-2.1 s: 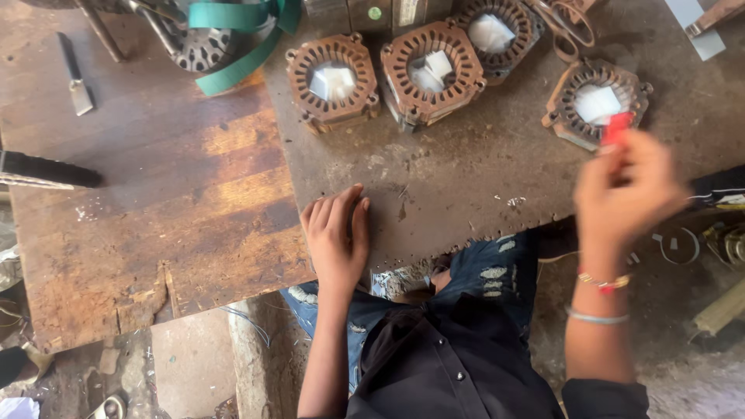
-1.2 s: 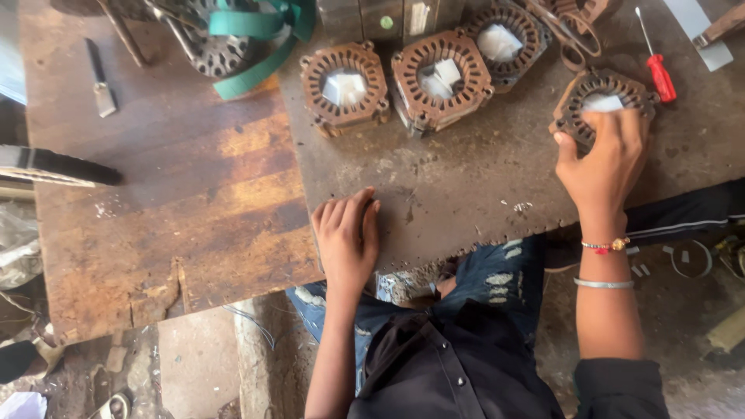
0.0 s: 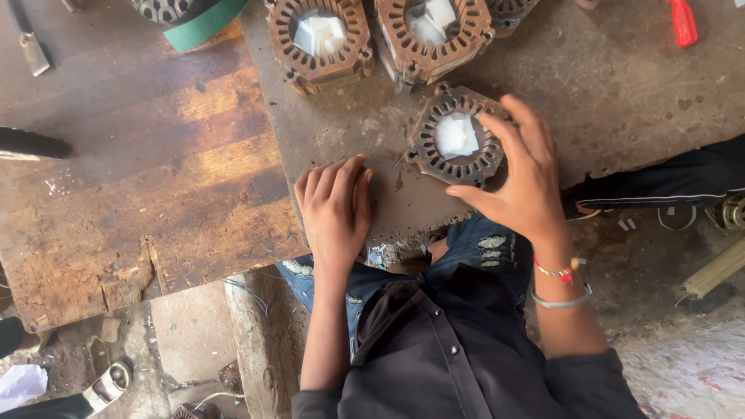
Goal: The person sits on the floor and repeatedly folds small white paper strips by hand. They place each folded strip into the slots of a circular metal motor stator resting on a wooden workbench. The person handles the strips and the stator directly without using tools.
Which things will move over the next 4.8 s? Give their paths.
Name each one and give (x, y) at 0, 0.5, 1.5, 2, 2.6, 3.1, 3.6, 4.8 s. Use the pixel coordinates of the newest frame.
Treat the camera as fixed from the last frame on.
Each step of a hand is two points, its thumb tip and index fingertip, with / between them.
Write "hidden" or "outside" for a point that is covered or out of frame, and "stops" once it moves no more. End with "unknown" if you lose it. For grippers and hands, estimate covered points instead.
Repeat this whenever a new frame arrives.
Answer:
left hand: (364, 171)/(358, 157) (361, 172)/(357, 158) (428, 165)/(429, 134) (450, 138)/(448, 131) (447, 140)/(443, 132) (443, 145)/(443, 135) (451, 145)/(445, 127) (451, 141)/(446, 132)
right hand: (450, 193)/(483, 123) (455, 142)/(471, 133) (461, 122)/(472, 119) (478, 126)/(477, 118) (479, 128)/(478, 125) (467, 144)/(476, 142) (467, 131)/(474, 125) (480, 131)/(483, 119)

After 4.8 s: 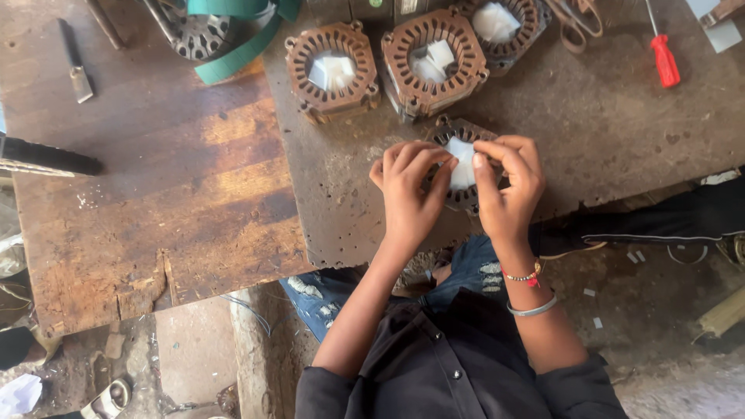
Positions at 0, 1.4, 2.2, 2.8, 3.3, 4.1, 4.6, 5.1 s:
red-handled screwdriver: (661, 49) (545, 132) (554, 102) stops
dark slotted metal stator: (461, 165) (461, 165) (461, 165) (461, 165) (448, 161) (447, 153) (431, 154) (389, 178)
pile of white paper pieces: (461, 165) (461, 165) (461, 165) (461, 165) (461, 165) (461, 165) (475, 126) (486, 97)
small folded white paper strip: hidden (532, 148) (522, 172) (515, 191) hidden hidden (392, 136) (394, 185)
left hand: (451, 167)/(446, 159) (482, 185)/(473, 147) (478, 220)/(474, 202) (480, 200)/(468, 178) (463, 201)/(458, 194) (424, 152)/(418, 147) (384, 141)/(380, 139) (378, 193)/(381, 185)
right hand: (477, 158)/(479, 147) (539, 149)/(541, 149) (490, 210)/(488, 209) (519, 193)/(523, 185) (525, 192)/(522, 185) (462, 200)/(482, 181) (457, 184)/(458, 179) (491, 120)/(491, 92)

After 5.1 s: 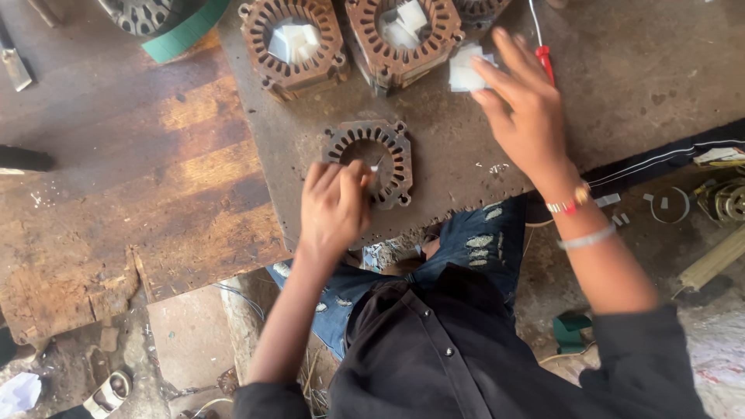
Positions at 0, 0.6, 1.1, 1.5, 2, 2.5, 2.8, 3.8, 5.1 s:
dark slotted metal stator: (368, 164) (368, 164) (368, 164) (348, 147) (350, 154) stops
small folded white paper strip: (375, 170) (401, 211) (478, 151) (511, 131) (518, 131) (527, 134) (511, 156) hidden hidden
white paper strip: hidden hidden hidden hidden hidden (445, 148) (438, 229) (431, 225) (437, 229)
left hand: (359, 179)/(362, 171) (399, 216)/(392, 211) (407, 217)/(390, 181) (396, 172)/(396, 146) (451, 148)/(451, 98) (470, 199)/(443, 155) (426, 246)/(434, 227) (422, 233)/(418, 217) (420, 240)/(418, 221)
right hand: (475, 95)/(474, 64) (459, 155)/(460, 127) (490, 155)/(488, 153) (513, 136)/(520, 138) (517, 134)/(525, 137) (524, 137)/(537, 135) (511, 162)/(518, 148) (439, 224)/(435, 214) (439, 225)/(434, 216)

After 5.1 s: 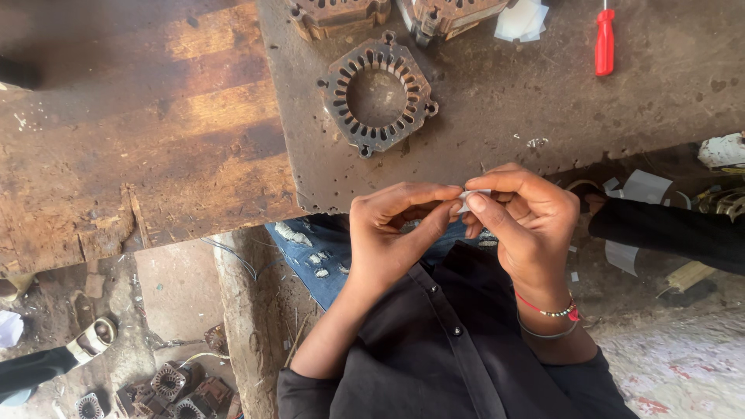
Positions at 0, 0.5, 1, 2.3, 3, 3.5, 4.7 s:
white paper strip: (471, 199) (463, 212) (461, 210) (367, 91) stops
white paper strip: hidden hidden hidden hidden (468, 191) (470, 186) (470, 218)
left hand: (453, 210)/(454, 188) (443, 215)/(454, 187) (440, 214)/(438, 198) (499, 87)/(517, 28) (449, 221)/(464, 196) (455, 197)/(458, 169) (454, 222)/(463, 199)
right hand: (476, 196)/(473, 185) (483, 204)/(482, 197) (488, 199)/(465, 206) (558, 119)/(563, 113) (548, 129)/(554, 127) (473, 190)/(480, 169) (483, 206)/(486, 202)

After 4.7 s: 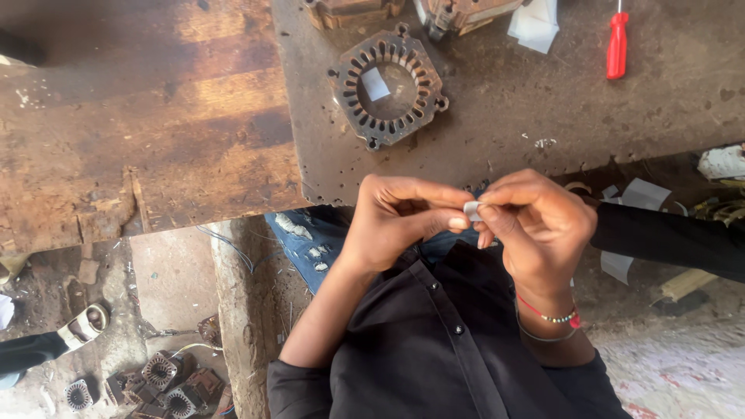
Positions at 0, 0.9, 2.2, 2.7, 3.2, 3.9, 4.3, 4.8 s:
small folded white paper strip: hidden hidden (560, 118) (551, 133) hidden hidden hidden hidden
white paper strip: (473, 211) (469, 214) (391, 79) stops
white paper strip: hidden hidden hidden (465, 188) (470, 185) (474, 198) (471, 214) (472, 204)
left hand: (455, 216)/(464, 194) (458, 217)/(464, 204) (504, 100)/(520, 60) (451, 205)/(468, 189) (459, 194)/(464, 169) (454, 201)/(462, 183) (459, 219)/(465, 199) (452, 208)/(452, 191)
right hand: (484, 201)/(488, 197) (482, 200)/(482, 198) (569, 117)/(572, 112) (560, 133)/(563, 138) (484, 189)/(486, 167) (477, 193)/(480, 179) (480, 204)/(482, 202) (498, 196)/(474, 194)

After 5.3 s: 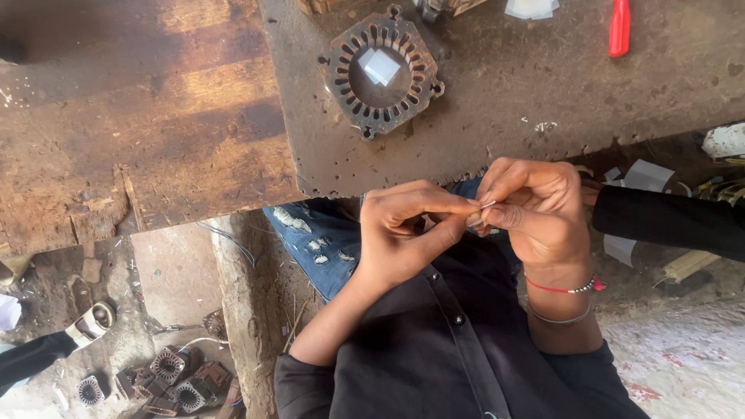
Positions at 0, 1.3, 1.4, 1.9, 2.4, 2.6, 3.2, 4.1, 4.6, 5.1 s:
small folded white paper strip: hidden (538, 119) (538, 119) (533, 124) (508, 95) (495, 79) hidden hidden hidden hidden
white paper strip: (483, 209) (380, 70) stops
white paper strip: hidden hidden hidden (471, 126) (449, 167) (420, 143) (466, 168) (469, 177) (468, 180) (466, 199)
white paper strip: hidden hidden hidden (471, 107) (466, 105) (508, 20) (514, 19) stops
left hand: (465, 218)/(472, 202) (506, 82)/(529, 22) (521, 75)/(532, 16) (474, 194)/(473, 143) (431, 178)/(435, 167) (413, 151)/(411, 130) (452, 180)/(456, 156) (453, 184)/(452, 166) (452, 188)/(456, 168) (455, 199)/(457, 182)
right hand: (488, 208)/(492, 204) (545, 120)/(550, 116) (545, 120)/(550, 116) (537, 125)/(543, 121) (475, 151)/(478, 150) (496, 87)/(502, 85) (469, 178)/(478, 155) (478, 170)/(476, 153) (474, 178)/(471, 164) (477, 191)/(475, 184)

